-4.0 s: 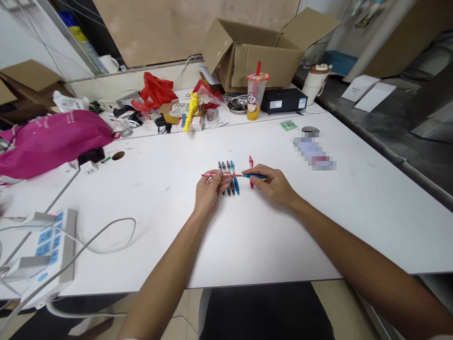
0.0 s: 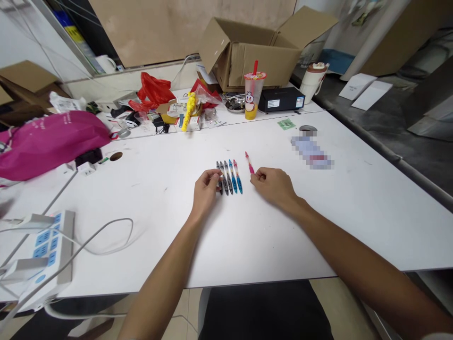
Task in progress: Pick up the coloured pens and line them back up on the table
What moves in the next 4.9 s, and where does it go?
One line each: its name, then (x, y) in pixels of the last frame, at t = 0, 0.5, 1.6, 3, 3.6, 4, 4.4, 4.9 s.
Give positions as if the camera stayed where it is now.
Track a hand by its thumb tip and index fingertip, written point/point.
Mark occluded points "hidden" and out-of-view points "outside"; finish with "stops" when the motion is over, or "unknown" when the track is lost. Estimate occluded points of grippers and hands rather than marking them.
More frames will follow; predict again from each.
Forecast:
pink-red pen: (251, 166) (224, 177) (227, 178) (225, 172) (215, 173) (225, 173) (224, 173) (227, 170)
left hand: (218, 174)/(221, 173) (214, 165)/(215, 169) (223, 169)/(221, 175) (204, 167)/(212, 172) (204, 165)/(207, 171) (210, 166)/(210, 172) (208, 166)/(210, 171) (199, 165)/(204, 170)
right hand: (252, 178)/(259, 187) (240, 180)/(241, 187) (239, 182)/(239, 186) (246, 173)/(247, 171) (251, 170)/(250, 168) (244, 175)/(243, 178) (246, 172)/(247, 177) (250, 169)/(250, 172)

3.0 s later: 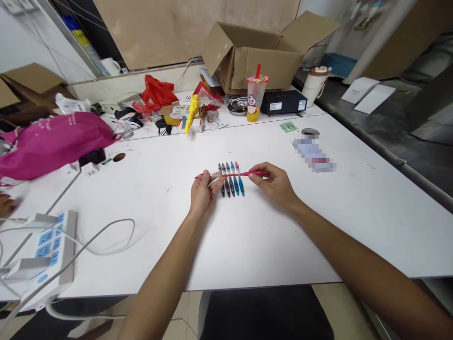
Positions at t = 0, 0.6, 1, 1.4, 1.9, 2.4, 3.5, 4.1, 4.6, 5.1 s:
pink-red pen: (228, 175) (218, 175) (227, 176) (227, 175) (229, 172) (228, 173) (230, 177) (231, 180) stops
left hand: (206, 169)/(215, 174) (207, 167)/(209, 173) (212, 168)/(212, 174) (210, 168)/(212, 173) (201, 167)/(207, 172) (206, 168)/(208, 171) (211, 169)/(213, 173) (224, 172)/(224, 176) stops
right hand: (248, 176)/(249, 174) (253, 172)/(252, 171) (246, 177)/(245, 180) (248, 174)/(249, 179) (252, 171)/(253, 174) (251, 173)/(251, 175) (246, 180)/(242, 179) (242, 185)/(242, 181) (242, 186)/(241, 188) (242, 185)/(242, 192)

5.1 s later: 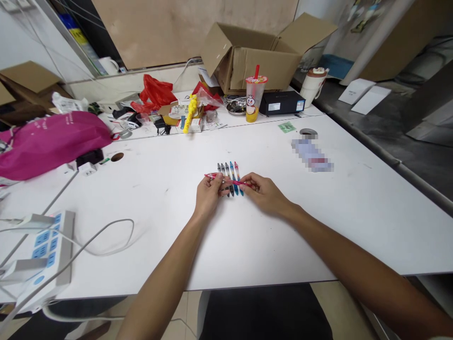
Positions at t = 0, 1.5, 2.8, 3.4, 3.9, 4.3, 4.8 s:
pen with pink top and blue grip: (239, 178) (239, 178) (239, 178) (238, 176) (239, 162) (227, 178) (229, 180)
pink-red pen: (229, 180) (220, 188) (250, 177) stops
left hand: (224, 172)/(225, 177) (216, 170)/(211, 165) (216, 188)/(222, 190) (217, 187)/(224, 189) (219, 177)/(223, 175) (220, 170)/(220, 171) (223, 171)/(221, 175)
right hand: (241, 184)/(242, 191) (242, 184)/(244, 193) (247, 182)/(255, 191) (243, 191)/(235, 185) (248, 178)/(241, 173) (243, 180)/(236, 183) (240, 188)/(238, 191)

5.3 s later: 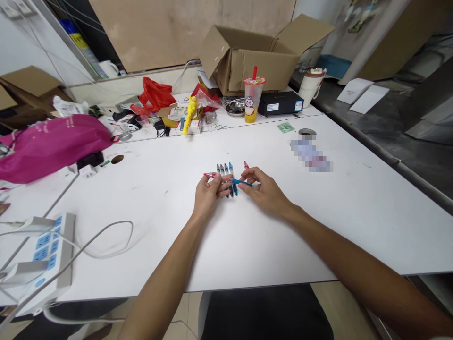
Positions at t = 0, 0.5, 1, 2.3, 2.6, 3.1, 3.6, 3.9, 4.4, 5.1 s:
left hand: (222, 173)/(221, 177) (222, 172)/(221, 177) (209, 173)/(211, 176) (199, 170)/(200, 174) (201, 172)/(202, 173) (211, 171)/(211, 174) (212, 171)/(211, 174) (214, 171)/(213, 174) (216, 170)/(215, 172) (224, 174)/(221, 177)
right hand: (241, 183)/(241, 180) (241, 184)/(239, 179) (244, 178)/(242, 174) (246, 173)/(247, 181) (246, 175)/(246, 182) (243, 178)/(243, 184) (244, 179)/(244, 182) (242, 183)/(238, 181) stops

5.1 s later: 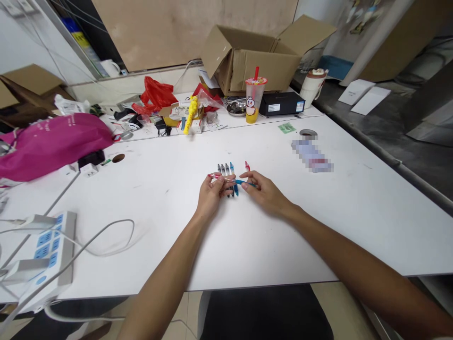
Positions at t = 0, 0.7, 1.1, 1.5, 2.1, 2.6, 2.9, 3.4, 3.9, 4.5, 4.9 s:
pen with pink top and blue grip: (232, 180) (229, 180) (224, 181) (222, 188) (239, 177) (244, 177) stops
left hand: (226, 174)/(222, 177) (224, 173)/(220, 176) (218, 173)/(208, 168) (219, 174)/(214, 167) (213, 172)/(210, 167) (216, 174)/(216, 174) (217, 174)/(217, 175) (217, 174)/(217, 176) (218, 173)/(218, 175) (223, 172)/(223, 173) (222, 171)/(222, 176)
right hand: (243, 183)/(242, 186) (241, 185)/(242, 188) (242, 184)/(240, 185) (244, 183)/(242, 181) (240, 197)/(233, 189) (244, 195)/(240, 191) (240, 197)/(233, 188) (239, 191)/(232, 185) (246, 180)/(239, 174) (243, 177)/(237, 189) (243, 182)/(243, 194)

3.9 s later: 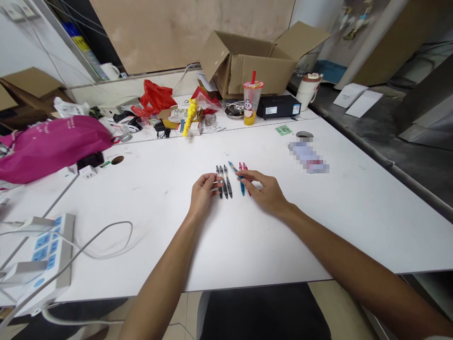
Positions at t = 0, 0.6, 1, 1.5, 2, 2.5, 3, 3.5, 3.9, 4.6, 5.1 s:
blue pen: (237, 173) (226, 179) (226, 180) (226, 179) (228, 180) (227, 174) (226, 176) (226, 175) (225, 173) (225, 174) (228, 179)
left hand: (216, 174)/(217, 176) (221, 174)/(221, 174) (220, 172)/(220, 177) (220, 172)/(219, 176) (217, 172)/(218, 177) (203, 175)/(206, 176) (206, 171)/(209, 175) (205, 171)/(208, 173) (195, 171)/(200, 171) (198, 172)/(201, 171) (214, 172)/(216, 174)
right hand: (243, 181)/(237, 175) (240, 178)/(235, 190) (240, 183)/(241, 195) (240, 182)/(240, 175) (241, 182)/(239, 177) (254, 167)/(255, 169) (247, 176)/(244, 176) (246, 177)/(246, 178) (249, 174)/(248, 178) (248, 176)/(246, 181) (244, 178)/(243, 189)

